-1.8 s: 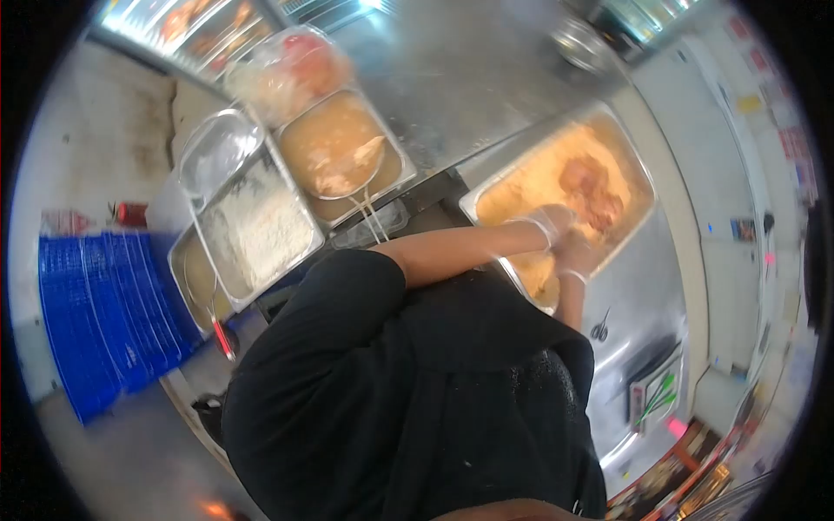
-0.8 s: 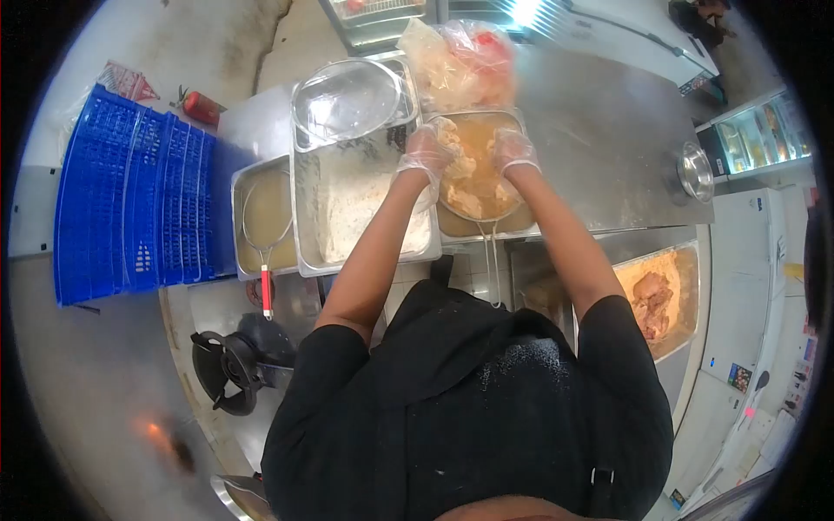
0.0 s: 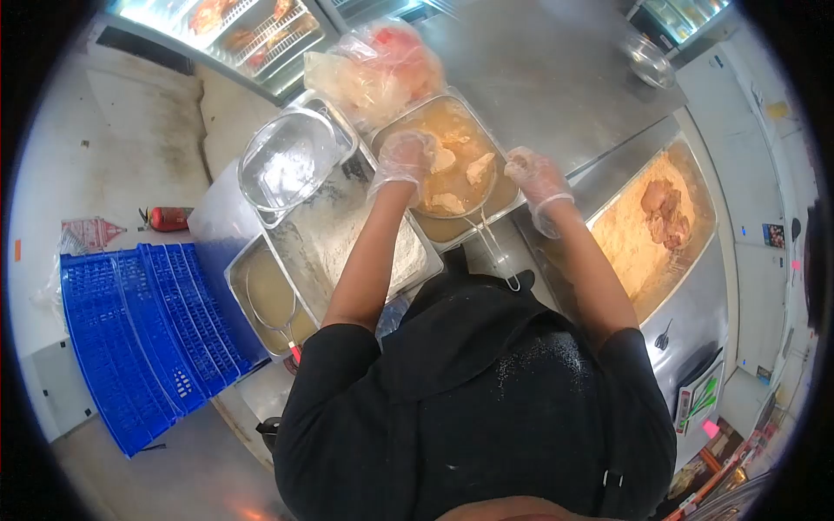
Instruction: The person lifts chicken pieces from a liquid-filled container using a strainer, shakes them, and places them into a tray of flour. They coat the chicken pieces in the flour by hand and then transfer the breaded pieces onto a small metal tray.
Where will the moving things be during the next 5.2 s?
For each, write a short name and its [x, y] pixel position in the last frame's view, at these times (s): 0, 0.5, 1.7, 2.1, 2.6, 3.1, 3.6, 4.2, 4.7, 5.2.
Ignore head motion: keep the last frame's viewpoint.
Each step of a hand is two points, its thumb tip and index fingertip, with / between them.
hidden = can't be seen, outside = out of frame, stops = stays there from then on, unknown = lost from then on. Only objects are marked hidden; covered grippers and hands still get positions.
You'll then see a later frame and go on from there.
round metal mesh strainer with wire handle: [452, 176] [452, 176] [455, 175] [450, 173] [451, 170] [450, 164] [454, 152] [454, 132] [450, 120] [460, 160]
batch of coated chicken pieces: [457, 177] [453, 178] [459, 172] [454, 169] [456, 165] [453, 164] [456, 154] [455, 132] [453, 122] [466, 160]
left hand: [429, 144]/[428, 136] [436, 146]/[435, 149] [435, 135]/[431, 137] [414, 129]/[410, 123] [384, 148]/[385, 143] [383, 144]/[384, 137] [395, 133]/[395, 127] [383, 110]/[376, 99] [375, 98]/[361, 81] [398, 148]/[394, 144]
right hand: [510, 161]/[514, 153] [485, 158]/[486, 156] [474, 222]/[490, 212] [479, 217]/[488, 213] [484, 218]/[487, 211] [483, 220]/[489, 213] [491, 215]/[499, 206] [489, 199]/[498, 194] [482, 193]/[491, 184] [509, 213]/[508, 201]

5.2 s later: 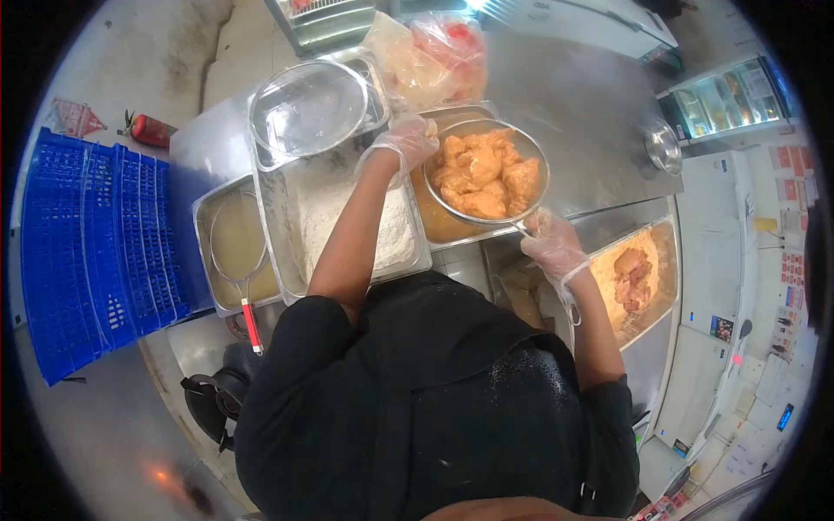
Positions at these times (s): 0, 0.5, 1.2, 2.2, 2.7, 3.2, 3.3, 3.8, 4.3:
round metal mesh strainer with wire handle: [486, 172] [490, 172] [463, 175] [559, 220] [600, 258] [631, 300] [632, 301] [580, 208] [465, 174]
batch of coated chicken pieces: [485, 173] [488, 173] [459, 175] [553, 215] [611, 264] [604, 298] stops
left hand: [434, 138]/[429, 133] [436, 148]/[428, 145] [422, 142]/[423, 139] [583, 190]/[579, 171] [657, 269]/[659, 257] [681, 324]/[686, 314] [686, 328]/[689, 316] [595, 187]/[592, 173] [380, 146]/[359, 131]
right hand: [525, 235]/[527, 225] [536, 236]/[538, 228] [517, 253]/[513, 241] [569, 307]/[576, 302] [577, 309]/[575, 306] [604, 332]/[596, 332] [604, 333]/[597, 333] [584, 289]/[590, 280] [489, 234]/[499, 233]

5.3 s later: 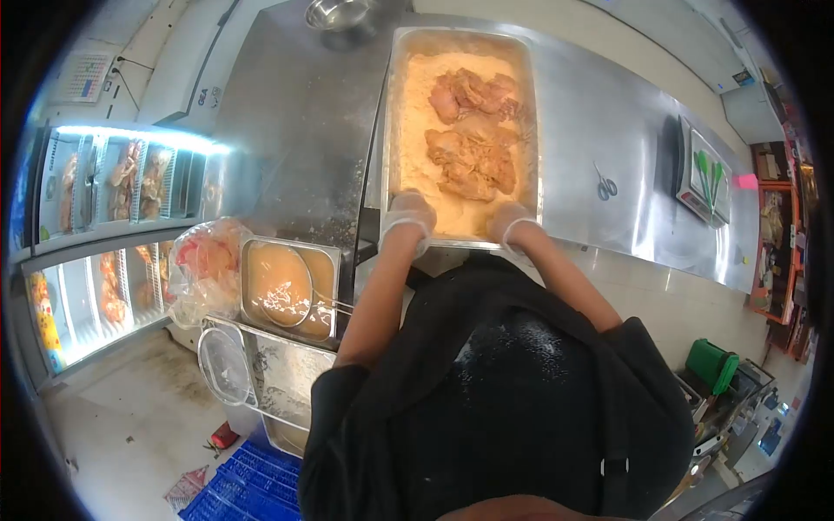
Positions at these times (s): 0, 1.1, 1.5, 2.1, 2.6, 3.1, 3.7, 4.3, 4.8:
batch of coated chicken pieces: [470, 162] [470, 162] hidden hidden hidden [467, 128] [471, 155] [472, 135] [461, 124]
left hand: [427, 209]/[421, 206] [464, 180]/[465, 180] [469, 109]/[447, 108] [457, 59]/[445, 55] [464, 62]/[450, 71] [471, 142]/[451, 124] [429, 153]/[447, 164] [443, 105]/[458, 118] [453, 150]/[433, 139]
right hand: [491, 223]/[498, 224] [499, 170]/[478, 171] [522, 113]/[518, 119] [491, 51]/[492, 46] [473, 61]/[480, 71] [482, 144]/[493, 124] [469, 95]/[480, 104] [494, 86]/[490, 99] [474, 151]/[492, 157]

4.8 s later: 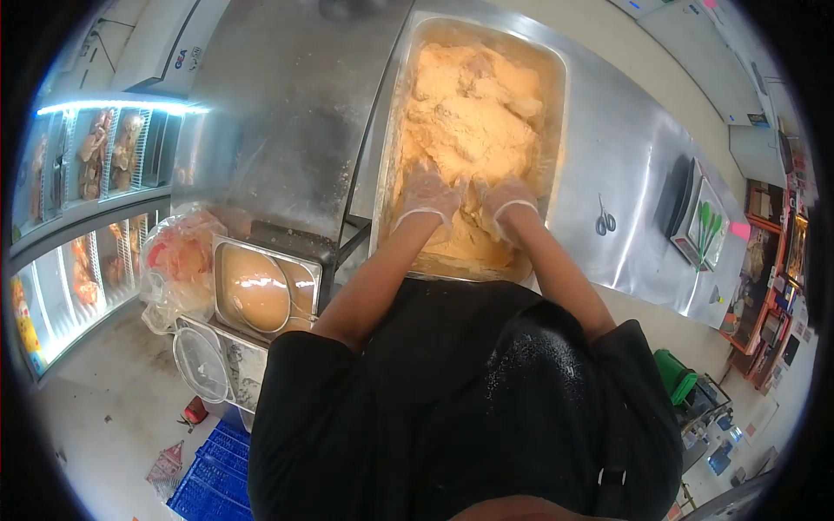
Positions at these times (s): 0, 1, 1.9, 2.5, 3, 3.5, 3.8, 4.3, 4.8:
batch of coated chicken pieces: [469, 137] [474, 128] [476, 130] [480, 135] [490, 99] [481, 105] [482, 122] [470, 164] [475, 198]
left hand: [456, 170]/[435, 151] [437, 192]/[423, 175] [463, 143]/[422, 128] [497, 146]/[482, 138] [481, 78]/[446, 65] [480, 67]/[462, 67] [475, 73]/[463, 82] [449, 157]/[408, 150] [469, 172]/[457, 167]
right hand: [481, 181]/[498, 185] [500, 200]/[503, 196] [500, 169]/[521, 151] [517, 133]/[507, 141] [526, 78]/[532, 84] [499, 62]/[507, 62] [496, 74]/[488, 77] [491, 104]/[507, 107] [480, 151]/[488, 154]

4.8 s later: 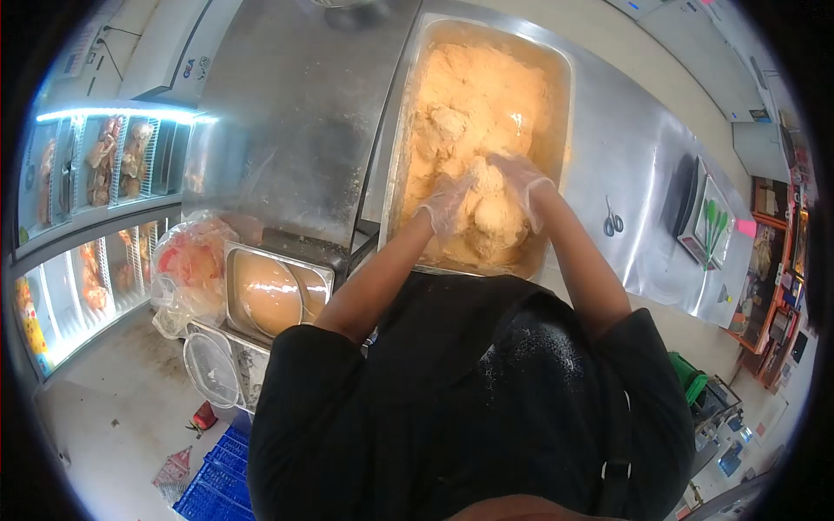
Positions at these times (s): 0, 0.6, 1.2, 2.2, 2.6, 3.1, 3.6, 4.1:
batch of coated chicken pieces: [485, 202] [470, 180] [480, 188] [478, 192] [487, 184] [480, 189] [472, 177] [479, 166]
left hand: [478, 176]/[466, 172] [432, 188]/[416, 201] [454, 168]/[462, 175] [421, 178]/[455, 176] [446, 145]/[468, 138] [434, 165]/[410, 164] [463, 176]/[481, 184] [444, 181]/[450, 188]
right hand: [488, 155]/[496, 158] [459, 89]/[470, 73] [490, 137]/[482, 129] [444, 145]/[443, 138] [478, 139]/[472, 133] [496, 137]/[512, 136] [507, 158]/[498, 176] [510, 151]/[519, 135]

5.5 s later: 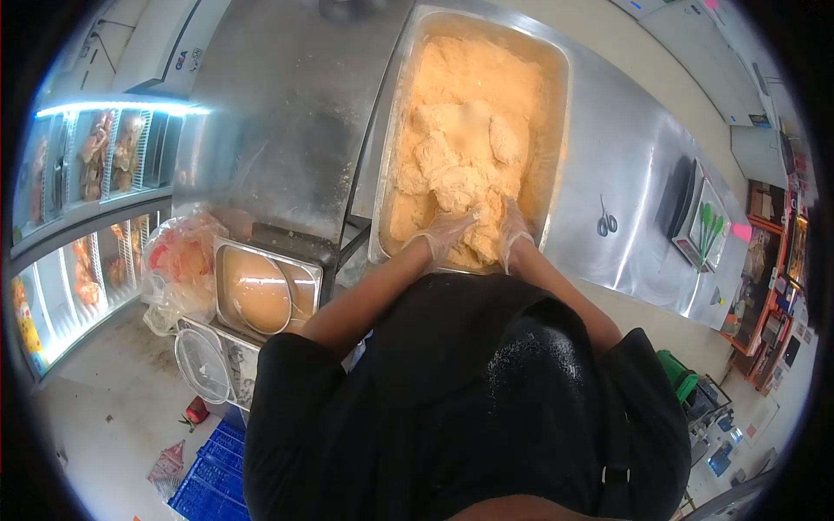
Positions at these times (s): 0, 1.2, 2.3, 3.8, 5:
left hand: [468, 233]/[480, 198] [452, 159]/[463, 153] [405, 167]/[439, 162] [471, 180]/[464, 159] [466, 231]/[459, 215]
right hand: [508, 192]/[486, 199] [474, 125]/[468, 119] [419, 106]/[433, 98] [491, 152]/[494, 166] [487, 185]/[500, 186]

